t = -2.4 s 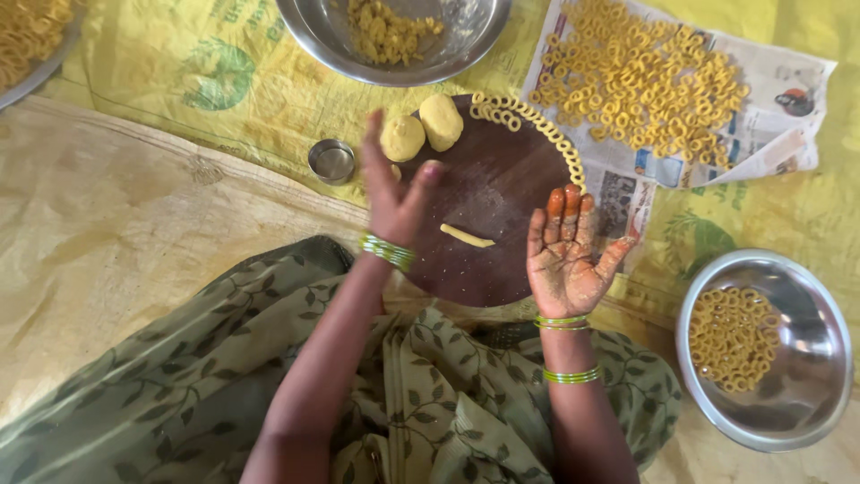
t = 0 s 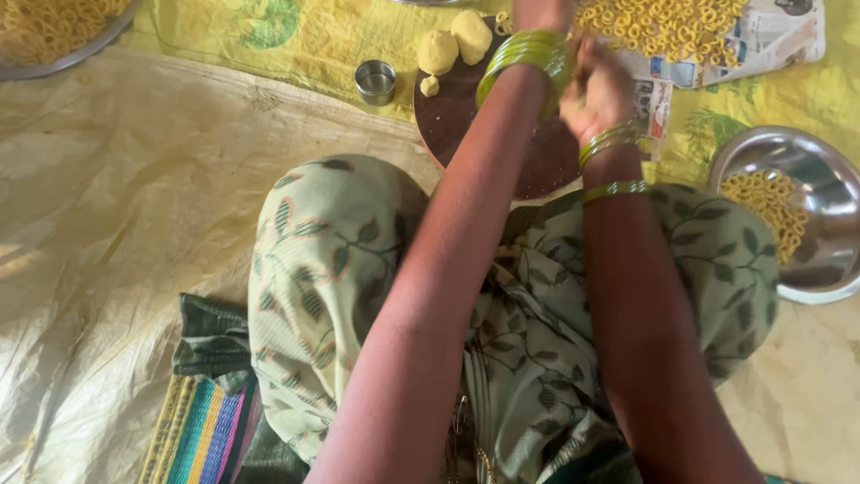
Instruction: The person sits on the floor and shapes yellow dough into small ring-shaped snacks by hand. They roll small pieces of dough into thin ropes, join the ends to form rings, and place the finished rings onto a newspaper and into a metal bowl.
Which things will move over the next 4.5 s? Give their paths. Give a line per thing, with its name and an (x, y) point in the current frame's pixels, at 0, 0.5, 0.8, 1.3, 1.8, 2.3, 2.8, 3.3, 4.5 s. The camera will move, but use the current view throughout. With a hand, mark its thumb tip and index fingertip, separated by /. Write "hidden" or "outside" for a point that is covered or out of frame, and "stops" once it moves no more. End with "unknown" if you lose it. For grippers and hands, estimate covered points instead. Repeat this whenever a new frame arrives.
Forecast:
left hand: outside (545, 85)/(521, 111) (528, 83)/(523, 129) (534, 75)/(540, 111) (531, 67)/(528, 100) (537, 74)/(536, 104) (527, 97)/(514, 82) (517, 102)/(514, 106) (515, 106)/(514, 113)
right hand: (588, 44)/(585, 40) (544, 93)/(539, 112) (531, 101)/(516, 112) (542, 109)/(528, 105) (535, 97)/(514, 96) (542, 91)/(527, 97) (576, 67)/(542, 74) (539, 66)/(558, 57) (507, 81)/(538, 37)

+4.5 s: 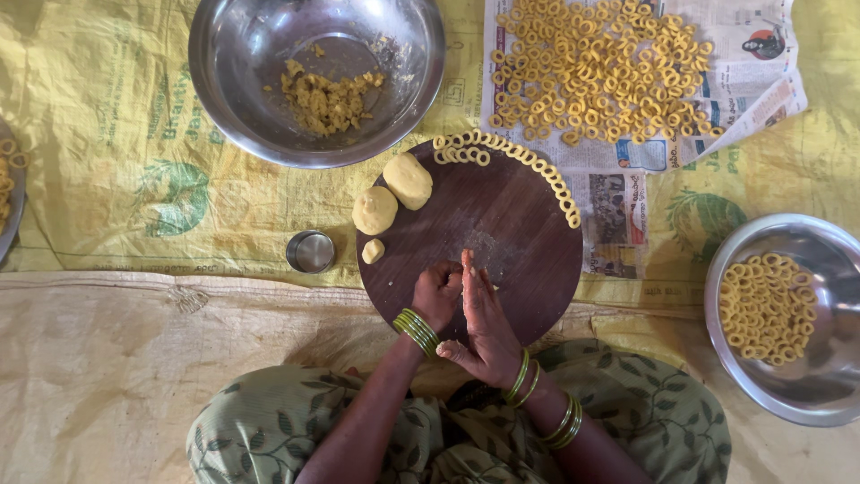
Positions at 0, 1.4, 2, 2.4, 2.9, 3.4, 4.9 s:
right hand: (439, 353)/(470, 265) (457, 338)/(492, 253) (456, 337)/(491, 252) (460, 333)/(498, 252) (459, 333)/(499, 254) (465, 328)/(504, 249) (467, 329)/(504, 250)

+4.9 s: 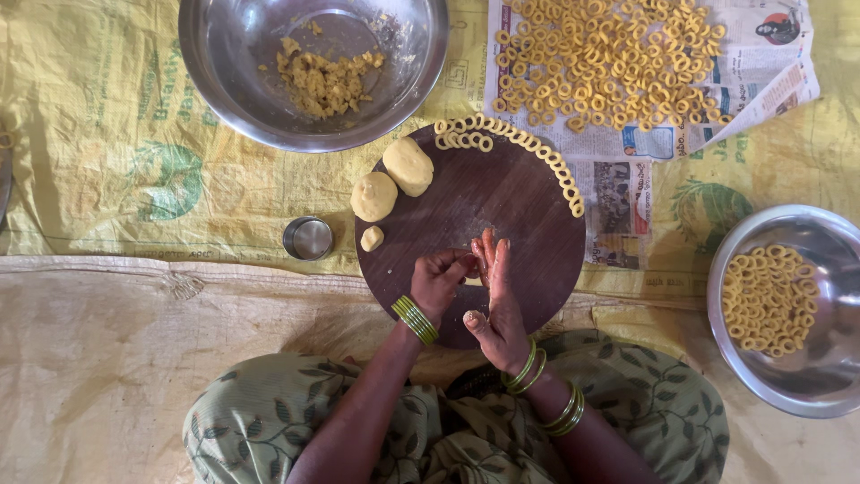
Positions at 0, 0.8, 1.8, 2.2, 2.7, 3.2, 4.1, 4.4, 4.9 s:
left hand: (468, 259)/(478, 254) (473, 260)/(473, 262) (454, 259)/(469, 252) (466, 261)/(473, 252) (475, 261)/(467, 265) (462, 253)/(471, 248) (448, 242)/(454, 242) (488, 266)/(482, 258) (479, 262)/(480, 265)
right hand: (470, 318)/(509, 237) (525, 292)/(531, 225) (525, 287)/(530, 224) (526, 288)/(532, 224) (521, 291)/(528, 225) (556, 271)/(527, 223) (571, 258)/(507, 229) (560, 266)/(493, 235) (538, 273)/(474, 244)

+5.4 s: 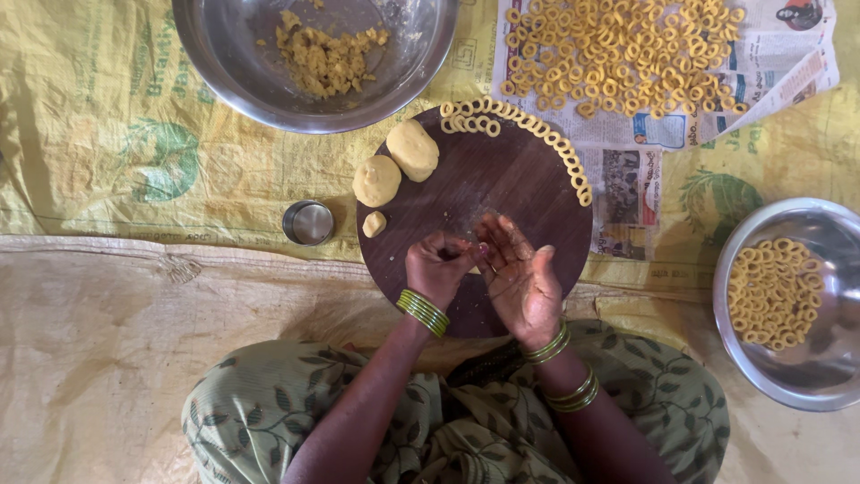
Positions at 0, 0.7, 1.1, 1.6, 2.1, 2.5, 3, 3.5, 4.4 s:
short yellow dough rope: (474, 270) (474, 270) (474, 270) (474, 270) (474, 270) (474, 270) (478, 279) (524, 252) (620, 282)
left hand: (478, 249)/(468, 251) (475, 240)/(469, 245) (456, 238)/(459, 230) (453, 255)/(439, 249) (487, 279)/(487, 259) (480, 263)/(480, 253) (455, 248)/(459, 232) (460, 278)/(410, 249) (511, 266)/(500, 213)
right hand: (554, 245)/(504, 218) (526, 273)/(495, 217) (467, 306)/(477, 229) (471, 289)/(487, 252) (560, 261)/(523, 241) (552, 257)/(520, 230) (489, 277)/(495, 254) (522, 256)/(530, 246) (617, 285)/(615, 272)

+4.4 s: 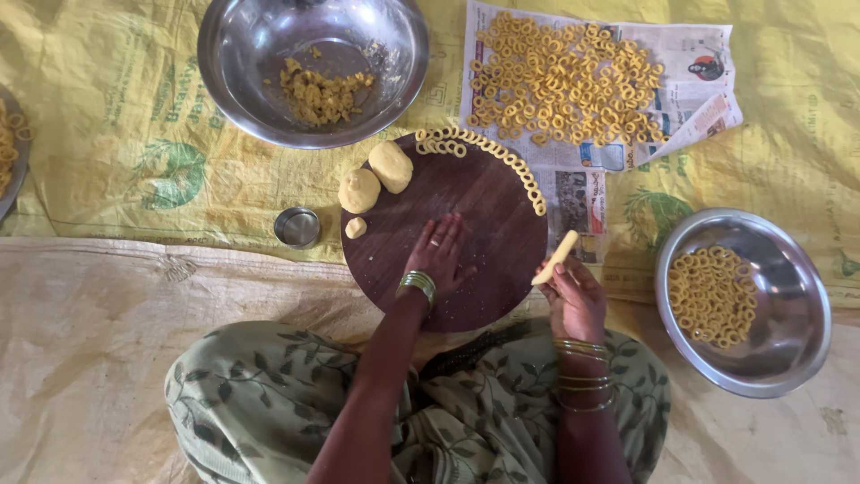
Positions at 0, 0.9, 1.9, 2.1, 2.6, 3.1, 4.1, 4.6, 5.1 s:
short yellow dough rope: (556, 257) (560, 256) (465, 278) stops
left hand: (477, 268)/(465, 223) (538, 318)/(548, 278) (503, 335)/(510, 321) (493, 312)/(495, 292) (430, 268)/(431, 223) (432, 294)/(442, 218) (434, 285)/(435, 217) (448, 281)/(430, 217) (448, 279)/(414, 204)
right hand: (560, 268)/(558, 259) (565, 265)/(564, 257) (490, 267)/(497, 250) (493, 265)/(499, 250) (525, 257)/(517, 247) (515, 263)/(504, 256) (502, 265)/(491, 259) stops

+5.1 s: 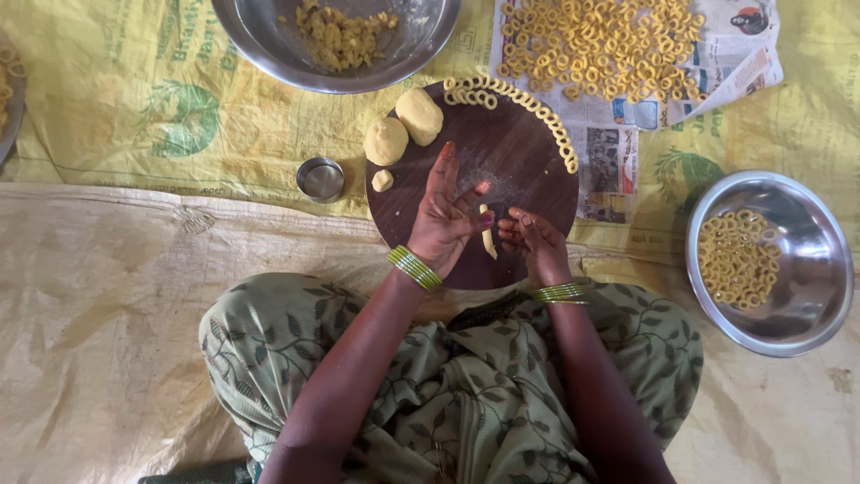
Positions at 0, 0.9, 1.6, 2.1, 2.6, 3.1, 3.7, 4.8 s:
left hand: (485, 222)/(451, 145) (464, 222)/(446, 152) (488, 228)/(487, 204) (494, 228)/(487, 201) (483, 197)/(455, 162) (521, 254)/(527, 240) (485, 205)/(482, 202) (498, 223)/(495, 217)
right hand: (527, 217)/(514, 212) (568, 212)/(517, 195) (605, 216)/(535, 175) (516, 221)/(490, 199) (543, 219)/(477, 199) (561, 198)/(519, 182) (524, 218)/(516, 216) (565, 210)/(536, 184)

